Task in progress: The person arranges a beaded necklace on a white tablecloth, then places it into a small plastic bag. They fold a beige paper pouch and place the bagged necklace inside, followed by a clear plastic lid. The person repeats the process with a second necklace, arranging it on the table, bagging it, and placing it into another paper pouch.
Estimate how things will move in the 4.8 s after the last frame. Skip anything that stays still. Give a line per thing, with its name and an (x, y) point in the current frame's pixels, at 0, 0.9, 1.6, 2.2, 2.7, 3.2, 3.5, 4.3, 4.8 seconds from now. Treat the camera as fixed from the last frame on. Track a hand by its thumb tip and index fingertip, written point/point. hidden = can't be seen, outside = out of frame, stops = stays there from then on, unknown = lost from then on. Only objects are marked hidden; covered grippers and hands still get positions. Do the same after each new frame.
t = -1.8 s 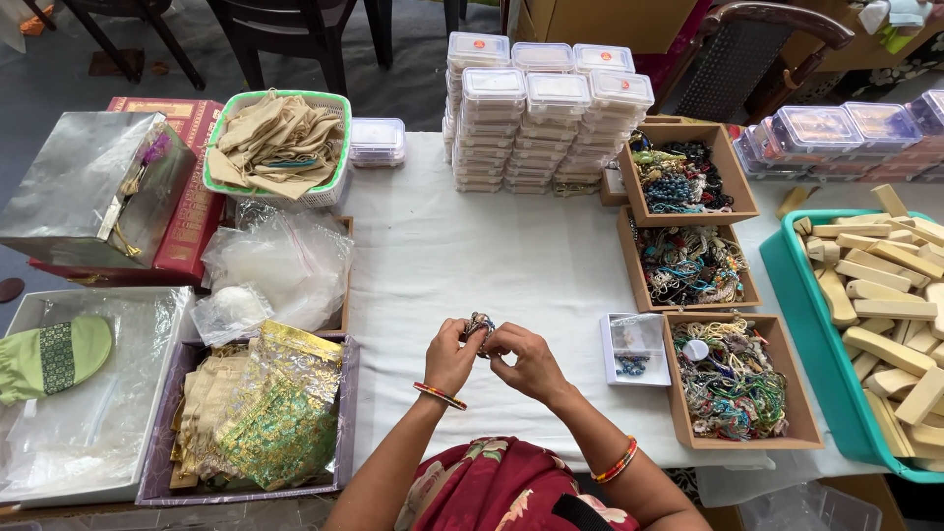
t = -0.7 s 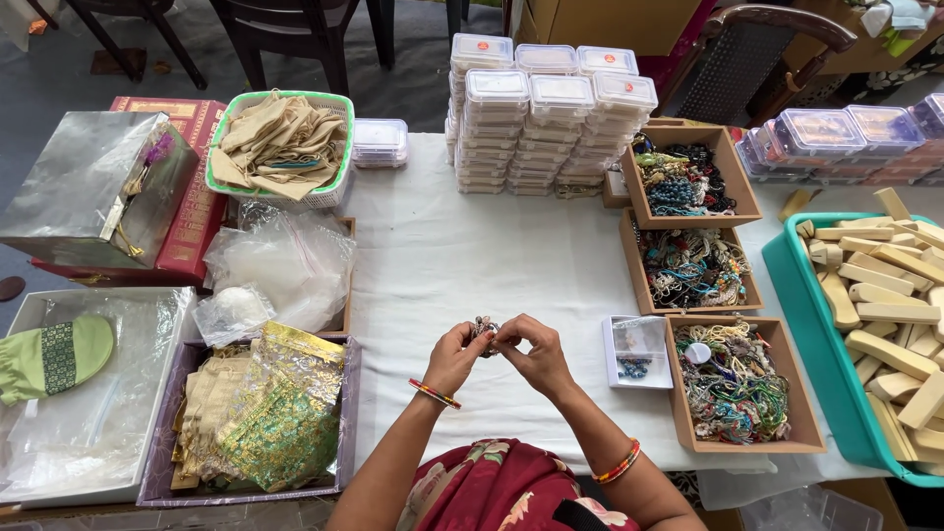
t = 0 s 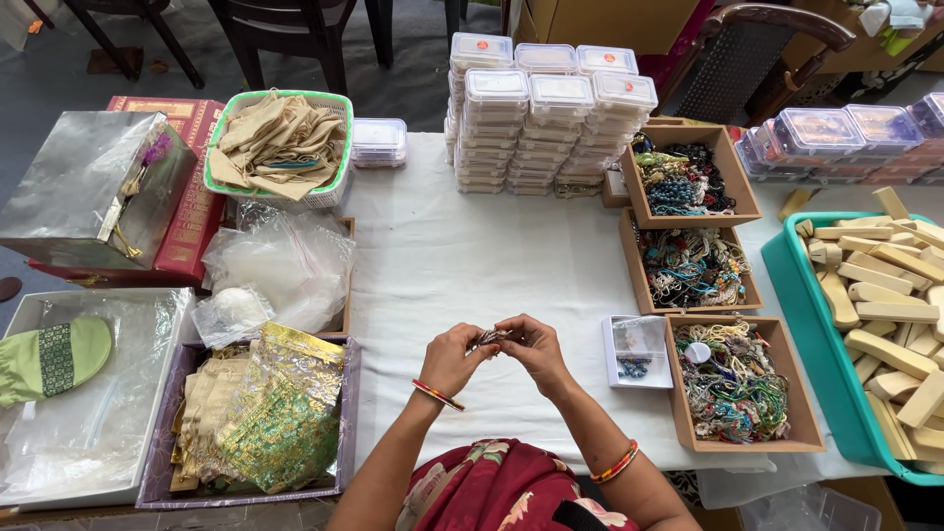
beaded necklace: (491, 338) (492, 340) (492, 350) (492, 352) (493, 352) (497, 356) (497, 358) (502, 337) (485, 325)
small clear plastic bag: hidden hidden hidden hidden hidden hidden (279, 271) (455, 296) (478, 321)
left hand: (497, 347)/(490, 345) (485, 334)/(481, 333) (490, 343)/(479, 342) (409, 302)/(394, 286) (325, 286)/(306, 282) (297, 285)/(296, 279) (284, 275)/(282, 269) (476, 328)/(495, 308) (474, 331)/(490, 312)
right hand: (498, 341)/(497, 329) (515, 331)/(496, 315) (505, 334)/(485, 326) (503, 332)/(483, 324) (504, 334)/(484, 328) (509, 338)/(489, 331) (509, 341)/(488, 334) (524, 321)/(502, 314) (525, 310)/(508, 312)

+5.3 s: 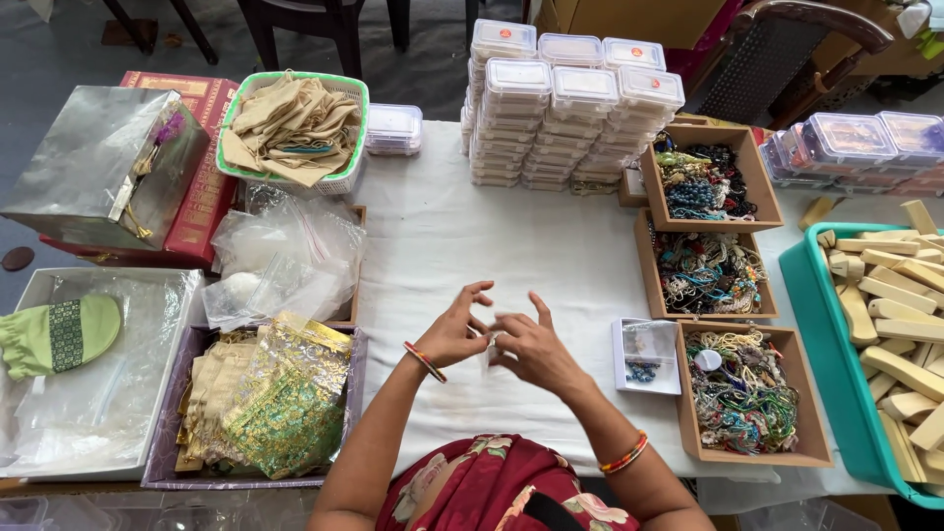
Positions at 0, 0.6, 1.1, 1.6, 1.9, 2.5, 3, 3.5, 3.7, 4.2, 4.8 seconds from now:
beaded necklace: (487, 342) (476, 355) (480, 339) (487, 337) (480, 328) (488, 355) (491, 346) (491, 335) (498, 339) (507, 341) (496, 362)
small clear plastic bag: (490, 342) (475, 338) (513, 328) (510, 328) (508, 329) (497, 344) (496, 331) (516, 312) (529, 315) (534, 337) (533, 322)
left hand: (486, 340)/(488, 284) (471, 332)/(482, 331) (459, 318)/(460, 303) (477, 337)/(484, 312) (471, 338)/(488, 295) (485, 347)/(492, 338) (468, 343)/(495, 317) (494, 339)/(499, 327) (488, 329)/(500, 317) (481, 320)/(504, 320) (493, 327)/(507, 323)
right hand: (491, 364)/(499, 350) (527, 340)/(529, 320) (549, 325)/(541, 325) (531, 348)/(528, 339) (527, 351)/(527, 341) (501, 364)/(505, 345) (509, 356)/(516, 350) (539, 329)/(559, 280) (556, 324)/(556, 313) (567, 338)/(569, 336) (566, 326)/(565, 320)

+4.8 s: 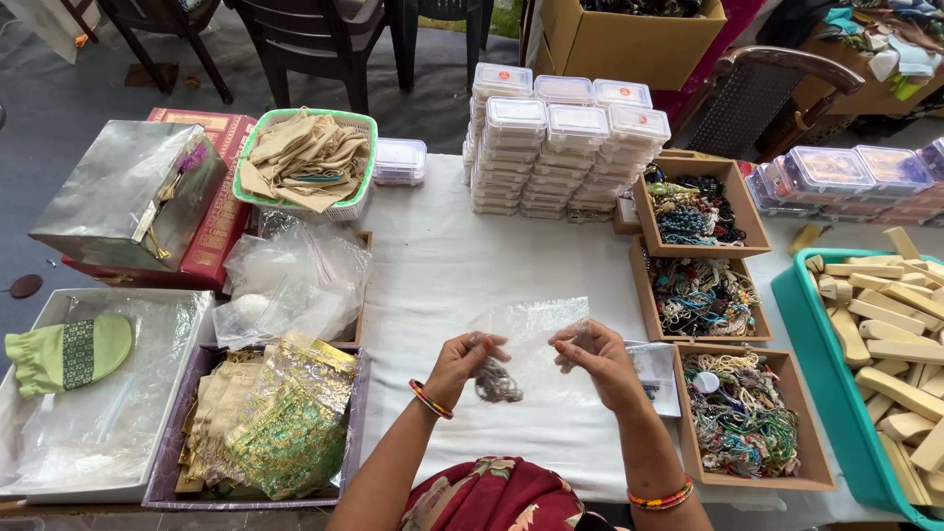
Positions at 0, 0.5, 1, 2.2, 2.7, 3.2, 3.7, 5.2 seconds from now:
beaded necklace: (496, 382) (492, 375) (498, 372) (503, 347) (500, 354) (497, 367) stops
small clear plastic bag: (531, 342) (525, 342) (530, 357) (538, 318) (502, 325) (498, 338) (499, 345) (492, 365)
left hand: (492, 348)/(506, 344) (483, 344)/(496, 341) (487, 348)/(496, 336) (508, 357)/(501, 328) (493, 341)/(492, 333) (500, 350)/(498, 336) (490, 344)/(496, 339) (485, 349)/(479, 349)
right hand: (562, 345)/(562, 340) (556, 350)/(548, 335) (557, 345)/(556, 338) (532, 337)/(535, 308) (518, 349)/(515, 327) (516, 350)/(508, 335) (513, 351)/(510, 335) (498, 354)/(499, 363)

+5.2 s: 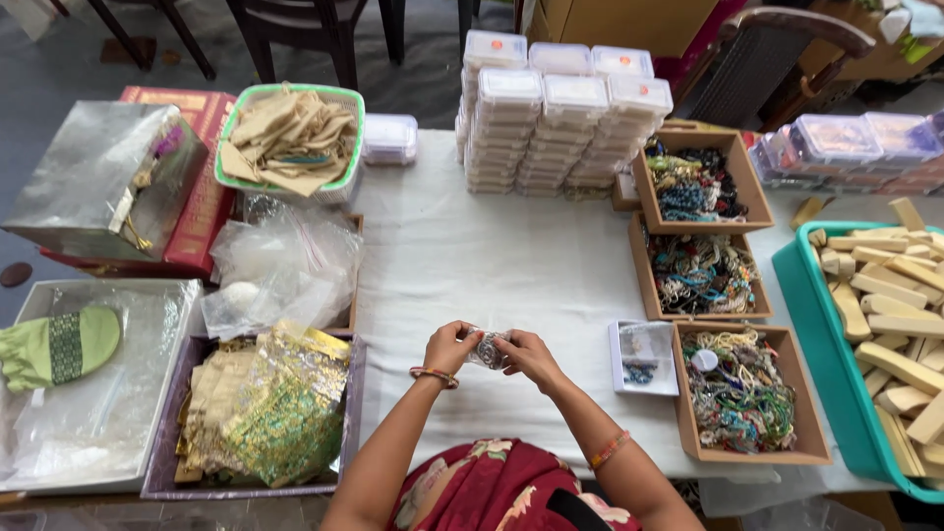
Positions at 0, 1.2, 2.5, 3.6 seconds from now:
beaded necklace: (490, 351) (483, 364) (472, 340) (498, 377)
small clear plastic bag: (488, 350) (481, 355) (471, 337) (496, 376)
green and gold brocade pouch: (280, 428) (280, 428) (280, 428) (299, 436)
left hand: (481, 333)/(475, 333) (475, 385)/(487, 352) (475, 337)/(464, 326) (260, 419)/(255, 412)
right hand: (495, 338)/(495, 347) (481, 384)/(489, 336) (495, 338)/(488, 337) (509, 371)/(505, 366)

